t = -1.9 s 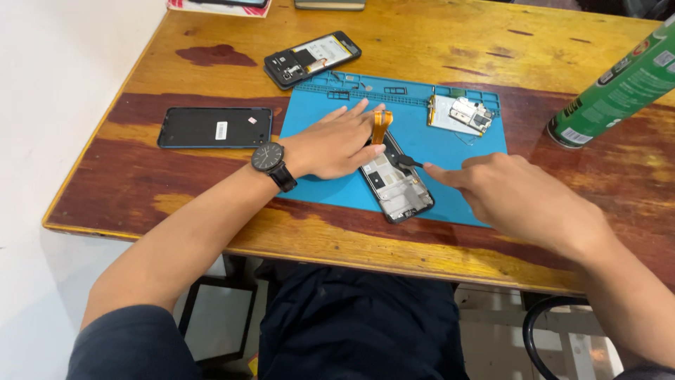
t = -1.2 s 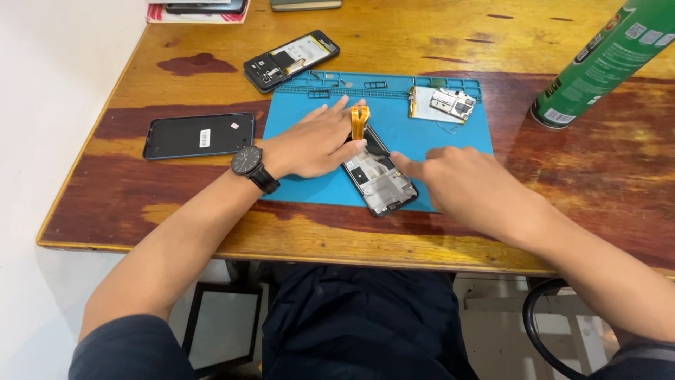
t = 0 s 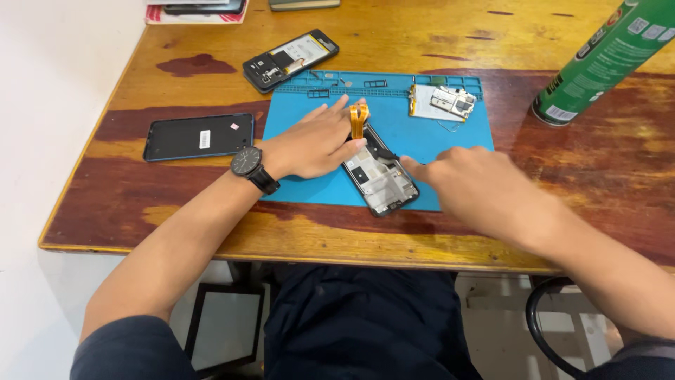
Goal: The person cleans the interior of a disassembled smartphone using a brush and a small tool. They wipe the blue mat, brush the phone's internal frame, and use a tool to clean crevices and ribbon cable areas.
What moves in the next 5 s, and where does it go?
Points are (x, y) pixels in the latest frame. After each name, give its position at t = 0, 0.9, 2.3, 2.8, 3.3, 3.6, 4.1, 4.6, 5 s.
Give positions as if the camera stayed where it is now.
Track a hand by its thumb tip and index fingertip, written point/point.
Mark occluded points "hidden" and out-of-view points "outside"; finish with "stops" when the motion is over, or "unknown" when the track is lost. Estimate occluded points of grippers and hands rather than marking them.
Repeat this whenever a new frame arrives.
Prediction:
disassembled phone frame with ribbon cable: (378, 171) (382, 167) (369, 146) (366, 145) (363, 130) (367, 140) stops
small black cleaning brush: (403, 159) (399, 153) (427, 125) (432, 135) (433, 127) (399, 143) (389, 149) (398, 143) (392, 142)
left hand: (361, 144)/(366, 113) (363, 141)/(367, 109) (383, 163)/(354, 108) (337, 188)/(356, 95) (341, 166)/(354, 108) (342, 166)/(362, 104) stops
right hand: (450, 184)/(404, 156) (441, 172)/(396, 146) (430, 137)/(445, 141) (438, 136)/(452, 132) (441, 131)/(451, 130) (408, 148)/(418, 144) (404, 155)/(418, 149) (414, 149)/(432, 142) (408, 150)/(424, 142)

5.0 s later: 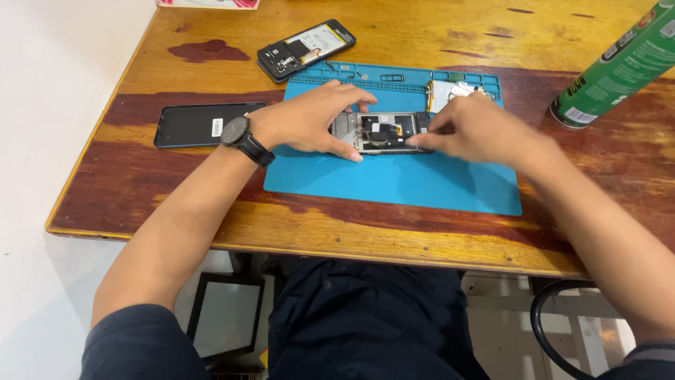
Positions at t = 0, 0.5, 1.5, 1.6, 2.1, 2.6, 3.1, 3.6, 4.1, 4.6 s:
small black cleaning brush: (404, 138) (412, 132) (433, 127) (430, 129) (415, 132) (405, 137) (399, 133) (416, 132) (431, 128) (436, 129)
left hand: (355, 162)/(373, 101) (354, 162)/(373, 108) (354, 161)/(372, 111) (354, 160)/(372, 111) (355, 160)/(372, 113) (355, 161)/(372, 115) (355, 161)/(373, 117) (355, 161)/(372, 119) (355, 162)/(375, 117) (353, 161)/(371, 139)
right hand: (420, 146)/(435, 139) (425, 139)/(441, 133) (434, 131)/(456, 128) (431, 133)/(452, 130) (424, 136)/(447, 133) (418, 141)/(439, 138) (416, 137)/(440, 135) (426, 134)/(453, 134) (430, 131)/(455, 129) (446, 128)/(468, 123)

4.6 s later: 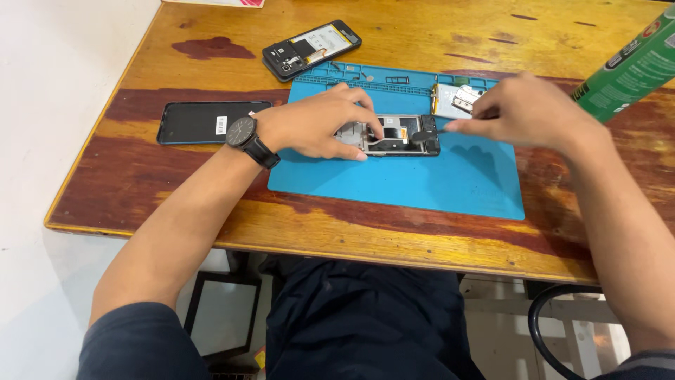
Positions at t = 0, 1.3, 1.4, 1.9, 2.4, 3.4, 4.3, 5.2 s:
disassembled phone frame with ribbon cable: (388, 135) (381, 141) (382, 142) (383, 141) (379, 138) (377, 145) (380, 147) (385, 141)
small black cleaning brush: (443, 131) (416, 136) (423, 145) (422, 146) hidden hidden hidden (438, 156)
right hand: (453, 131)/(474, 126) (420, 146)/(432, 140) (423, 142)/(437, 137) (419, 149)/(435, 143) (419, 151)/(435, 150) (406, 151)/(425, 148) (416, 157)/(426, 151) (438, 157)/(450, 149)

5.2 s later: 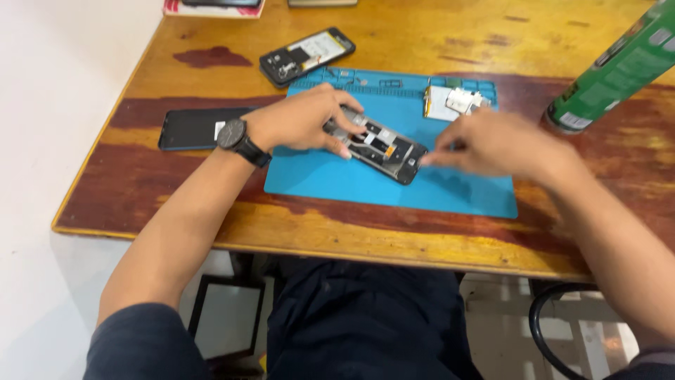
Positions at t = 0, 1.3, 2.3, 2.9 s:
small black cleaning brush: (430, 157) (417, 113) (435, 100) (451, 127)
left hand: (345, 162)/(365, 139) (346, 163)/(366, 126) (355, 164)/(363, 107) (360, 136)/(363, 107)
right hand: (430, 158)/(442, 150) (425, 118)/(439, 114) (444, 104)/(449, 101) (457, 104)/(459, 95)

